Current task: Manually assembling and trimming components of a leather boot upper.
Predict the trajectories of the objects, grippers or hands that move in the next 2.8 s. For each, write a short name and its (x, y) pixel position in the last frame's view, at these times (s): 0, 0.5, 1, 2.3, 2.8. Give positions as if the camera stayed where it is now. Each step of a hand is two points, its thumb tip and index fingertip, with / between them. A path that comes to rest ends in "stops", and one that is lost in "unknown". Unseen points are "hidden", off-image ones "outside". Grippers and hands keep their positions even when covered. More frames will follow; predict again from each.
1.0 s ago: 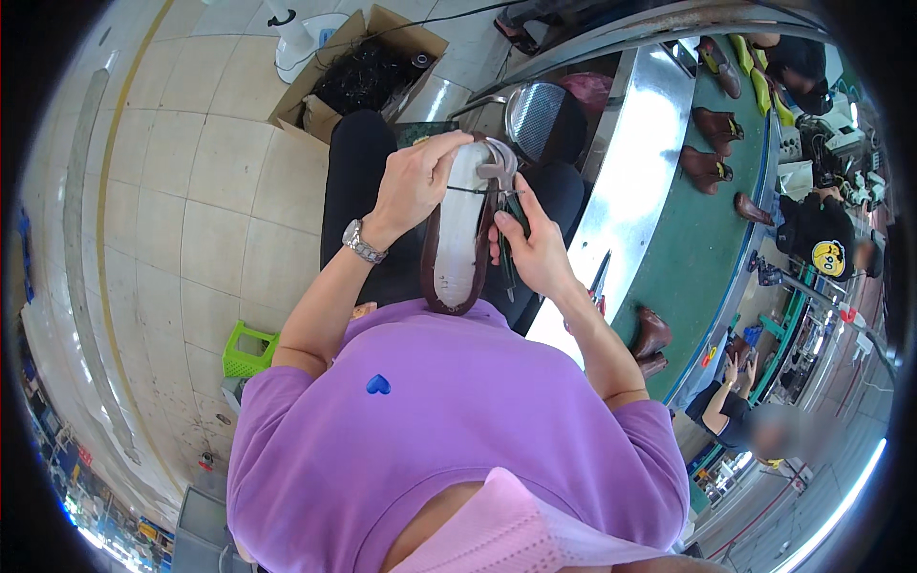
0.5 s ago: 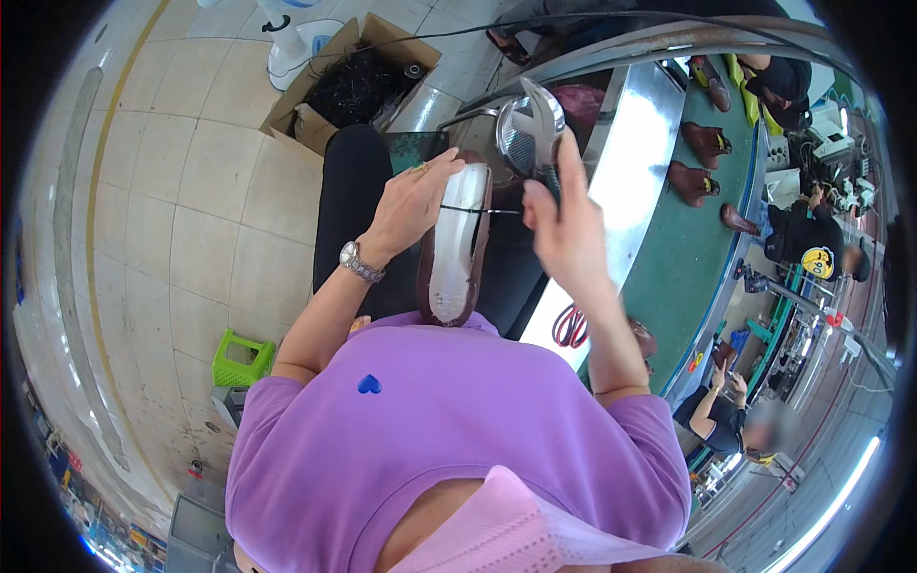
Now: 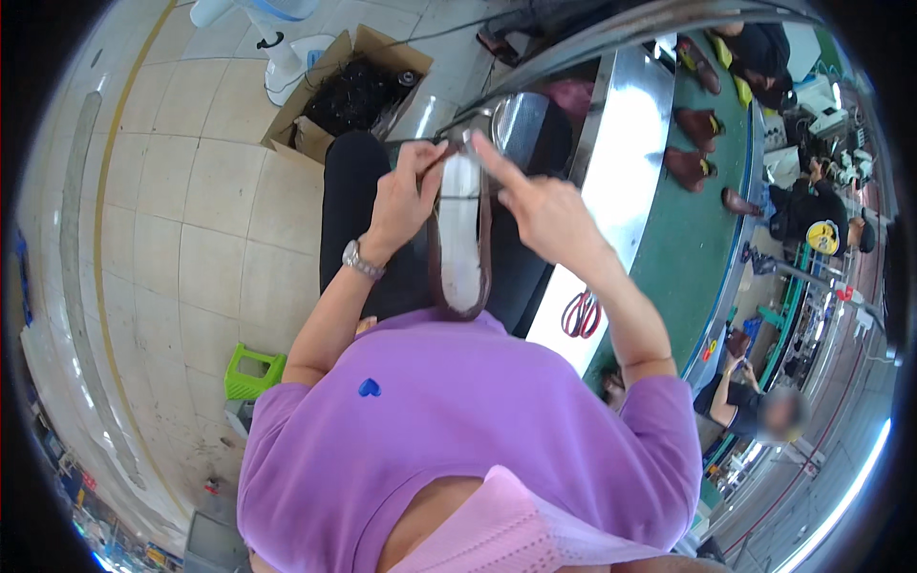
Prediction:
green-handled lasting pliers: (494, 169) (588, 183) (586, 234) (586, 234) (590, 225)
left hand: (442, 171)/(434, 153) (442, 153)/(430, 136) (469, 141)/(471, 145) (472, 203)/(476, 191) (415, 89)/(404, 63)
right hand: (510, 192)/(491, 131) (569, 204)/(603, 161) (576, 299)/(593, 298) (560, 315)/(564, 312) (593, 222)/(615, 221)

